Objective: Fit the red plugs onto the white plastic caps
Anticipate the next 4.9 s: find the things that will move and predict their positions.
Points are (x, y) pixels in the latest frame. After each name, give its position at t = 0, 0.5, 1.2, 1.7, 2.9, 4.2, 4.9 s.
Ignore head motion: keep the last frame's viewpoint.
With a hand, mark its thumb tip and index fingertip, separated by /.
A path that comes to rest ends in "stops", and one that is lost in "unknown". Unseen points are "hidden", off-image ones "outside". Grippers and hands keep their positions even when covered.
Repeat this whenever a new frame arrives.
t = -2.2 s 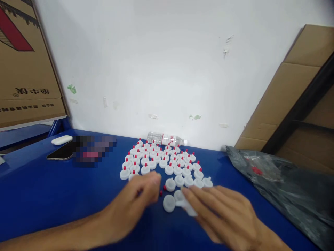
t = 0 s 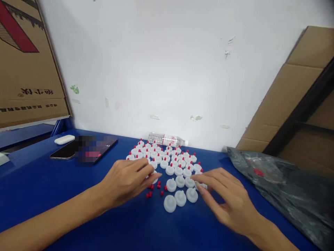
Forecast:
white plastic cap: (153, 178) (182, 225) (189, 220) (210, 181) (202, 197) stops
white plastic cap: (127, 174) (127, 174) (127, 174) (127, 174) (162, 184) (220, 169) (214, 197)
small red plug: (126, 168) (126, 168) (126, 168) (126, 168) (153, 185) hidden hidden
left hand: (156, 174)/(148, 176) (164, 222)/(177, 226) (165, 218)/(154, 235) (158, 189)/(161, 190) (160, 182)/(151, 185) (160, 189)/(159, 191) (160, 188)/(163, 187)
right hand: (203, 186)/(194, 180) outside/(177, 211) (193, 215)/(184, 213) (207, 182)/(207, 181) (203, 191)/(197, 181) (216, 170)/(219, 169) (208, 177)/(201, 171)

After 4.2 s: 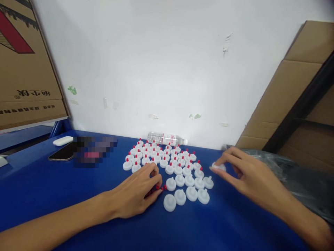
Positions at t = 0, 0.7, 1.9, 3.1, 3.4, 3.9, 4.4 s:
white plastic cap: (219, 167) (214, 196) stops
white plastic cap: (199, 174) (199, 173) (179, 207) (219, 187) (219, 191) stops
white plastic cap: (145, 170) (145, 170) (145, 170) (145, 170) (145, 170) (169, 189) (179, 223)
left hand: (158, 189)/(158, 190) (159, 188)/(162, 187) (160, 205)/(155, 217) (146, 162)/(147, 163) (145, 166)/(143, 168) (156, 204)/(168, 205) (172, 224)/(165, 217)
right hand: (215, 168)/(217, 167) (206, 176)/(200, 170) (186, 213)/(179, 218) (216, 184)/(210, 179) (212, 174)/(212, 182) (199, 193)/(192, 172) (178, 239)/(175, 217)

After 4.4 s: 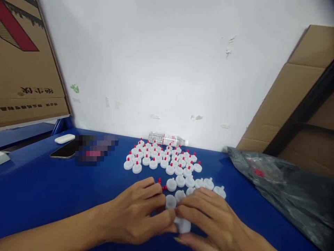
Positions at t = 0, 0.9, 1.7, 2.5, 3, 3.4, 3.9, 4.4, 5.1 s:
white plastic cap: (183, 223) (212, 162) (213, 177) stops
white plastic cap: (197, 168) (197, 168) (197, 168) (216, 168) (172, 196) (176, 192) (204, 165) (203, 166) (201, 168)
white plastic cap: (187, 172) (187, 172) (187, 172) (187, 172) (187, 172) (187, 172) (187, 172) (189, 171) (177, 190)
small red plug: (200, 162) (200, 162) (200, 162) (211, 158) (158, 189) (156, 178) (155, 168) hidden hidden
left hand: (175, 224)/(167, 217) (157, 185)/(157, 189) (154, 185)/(165, 184) (156, 182)/(164, 178) (159, 191)/(157, 193) (165, 183)/(158, 200) (157, 170)/(158, 172) (157, 179)/(163, 182) (167, 197)/(168, 192)
right hand: (181, 239)/(177, 217) (211, 163)/(212, 161) (209, 164)/(209, 171) (209, 171)/(208, 166) (171, 198)/(162, 203) (180, 204)/(175, 207) (199, 158)/(202, 167) (194, 169)/(191, 175) (180, 193)/(167, 185)

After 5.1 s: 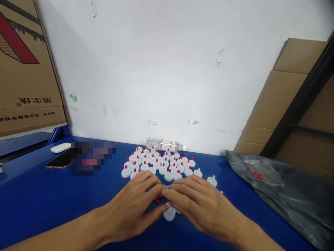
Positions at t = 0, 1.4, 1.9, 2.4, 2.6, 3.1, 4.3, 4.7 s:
white plastic cap: (175, 197) (194, 179) (193, 180) (192, 181) (192, 182) hidden hidden hidden
white plastic cap: (188, 172) (188, 172) (188, 172) (170, 196) (170, 206) (181, 185) hidden (183, 176)
white plastic cap: (177, 176) (177, 176) (177, 176) (177, 176) (177, 176) (177, 176) (178, 175) (171, 195)
left hand: (164, 204)/(166, 200) (153, 185)/(154, 192) (154, 186)/(159, 187) (165, 210)/(159, 199) (171, 223)/(158, 213) (151, 186)/(145, 202) (153, 183)/(157, 184) (163, 198)/(162, 193)
right hand: (177, 200)/(163, 193) (195, 172)/(191, 173) (192, 175)/(185, 174) (174, 206)/(165, 208) (172, 213)/(166, 220) (188, 192)/(178, 194) (182, 185)/(174, 173) (174, 203)/(163, 200)

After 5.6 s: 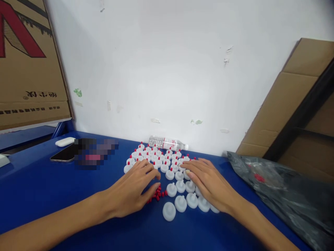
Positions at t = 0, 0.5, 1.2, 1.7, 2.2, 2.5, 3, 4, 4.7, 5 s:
white plastic cap: (182, 167) (182, 167) (171, 188) (174, 202) (192, 165) (185, 165) hidden hidden hidden hidden
white plastic cap: (188, 165) (188, 165) (188, 165) (188, 165) (188, 165) (188, 165) (188, 165) (174, 200) (208, 153) (192, 166)
left hand: (157, 185)/(159, 185) (156, 183)/(159, 186) (164, 193)/(166, 186) (159, 197)/(156, 206) (146, 163)/(138, 178) (157, 182)/(156, 186) (155, 185)/(161, 185) (159, 195)/(154, 204) (146, 159)/(136, 178) (156, 180)/(155, 188)
right hand: (189, 175)/(179, 165) (188, 173)/(180, 166) (173, 194)/(169, 190) (173, 201)/(168, 207) (193, 169)/(189, 163) (191, 171)/(181, 161) (192, 168)/(185, 162) (173, 201)/(167, 206) (205, 154)/(201, 151) (196, 163)/(190, 165)

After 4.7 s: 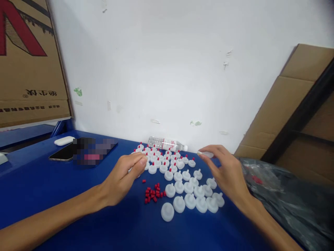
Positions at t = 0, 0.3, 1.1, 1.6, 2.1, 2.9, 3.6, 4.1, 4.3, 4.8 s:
white plastic cap: (207, 154) (191, 167) (189, 167) (188, 168) (188, 168) (188, 168) (188, 168) (188, 168) (188, 168) hidden
white plastic cap: (192, 163) hidden hidden (191, 163) (191, 159) (167, 191) (180, 184) (196, 164) (193, 165) hidden
small red plug: (194, 158) hidden hidden (193, 160) (194, 154) (161, 182) hidden hidden hidden hidden
left hand: (146, 159)/(136, 178) (155, 181)/(154, 188) (155, 182)/(154, 189) (154, 183)/(157, 189) (153, 182)/(159, 185) (163, 196)/(160, 193) (150, 177)/(145, 192) (154, 181)/(155, 183) (153, 183)/(156, 184) (153, 185)/(158, 183)
right hand: (204, 156)/(201, 152) (195, 164)/(189, 166) (189, 173)/(180, 169) (196, 164)/(191, 162) (199, 161)/(191, 157) (169, 203)/(161, 190) (186, 189)/(172, 186) (201, 161)/(195, 160) (201, 161)/(193, 159) (183, 154)/(185, 160)

